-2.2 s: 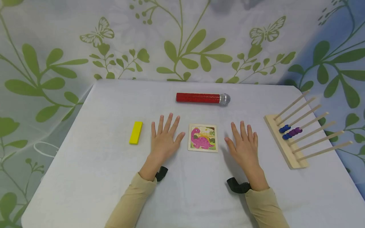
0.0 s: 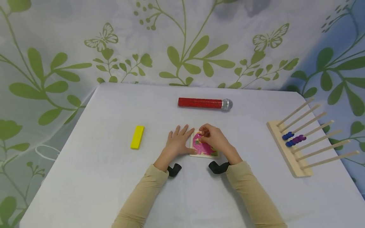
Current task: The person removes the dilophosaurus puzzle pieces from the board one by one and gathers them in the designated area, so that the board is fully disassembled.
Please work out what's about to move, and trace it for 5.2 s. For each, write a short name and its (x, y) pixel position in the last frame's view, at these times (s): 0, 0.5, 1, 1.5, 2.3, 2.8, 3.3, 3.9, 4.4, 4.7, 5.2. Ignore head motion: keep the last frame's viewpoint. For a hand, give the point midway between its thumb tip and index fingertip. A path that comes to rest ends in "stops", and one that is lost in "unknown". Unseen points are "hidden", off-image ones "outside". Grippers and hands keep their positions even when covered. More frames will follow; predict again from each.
puzzle piece with pink dinosaur head: (198, 134) (227, 131) stops
cream puzzle piece with pink tab: (205, 135) (205, 135) (205, 135) (205, 135) (205, 134) (204, 134) (205, 135) (205, 134) (228, 131) (240, 132) (240, 132)
right hand: (204, 135) (232, 129) (211, 137) (211, 138) (211, 138) (209, 137) (209, 137) (210, 136) (233, 133) (246, 131) (228, 137)

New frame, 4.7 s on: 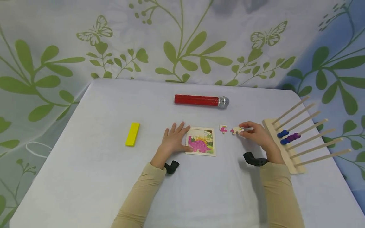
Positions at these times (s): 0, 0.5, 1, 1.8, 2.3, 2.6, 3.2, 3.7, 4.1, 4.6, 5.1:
puzzle corner piece with tree: (209, 134) (209, 134) (209, 134) (208, 133) (242, 130) (251, 132) stops
puzzle piece with pink dinosaur neck: (192, 140) (192, 140) (192, 140) (192, 140) (192, 140) (192, 140) (192, 140) (193, 138) (195, 139) (225, 137) (225, 137)
right hand: (242, 130) (224, 135) (212, 137) (212, 134) (246, 130) (255, 129) (203, 138) (197, 140) (202, 139) (229, 136) (208, 139)

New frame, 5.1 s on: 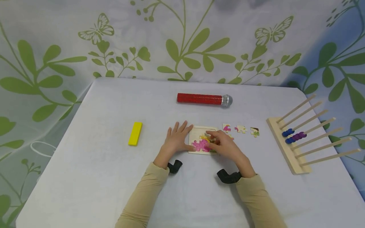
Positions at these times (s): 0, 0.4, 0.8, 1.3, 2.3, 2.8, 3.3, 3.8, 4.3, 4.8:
pink and yellow puzzle piece: (204, 140) (204, 139) (206, 139) (241, 139) stops
yellow-green puzzle piece: (211, 141) (211, 141) (211, 141) (211, 141) (211, 141) (210, 140) (215, 142) (253, 141) stops
right hand: (210, 139) (206, 139) (212, 137) (245, 138) (216, 143) (214, 144) (223, 144) (257, 141) (206, 143) (199, 147)

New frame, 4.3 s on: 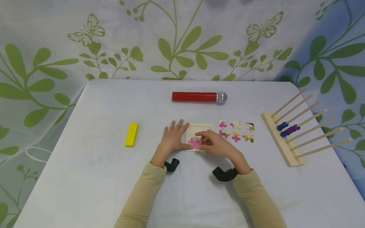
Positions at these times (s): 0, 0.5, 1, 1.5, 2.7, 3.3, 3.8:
pink and green puzzle corner piece: (194, 144) (194, 144) (194, 144) (206, 145) (228, 147) stops
puzzle piece with pink dinosaur belly: (200, 146) (200, 146) (200, 146) (200, 146) (200, 144) (229, 146) (240, 149)
right hand: (202, 141) (196, 145) (196, 144) (211, 142) (205, 146) (234, 145) (241, 144)

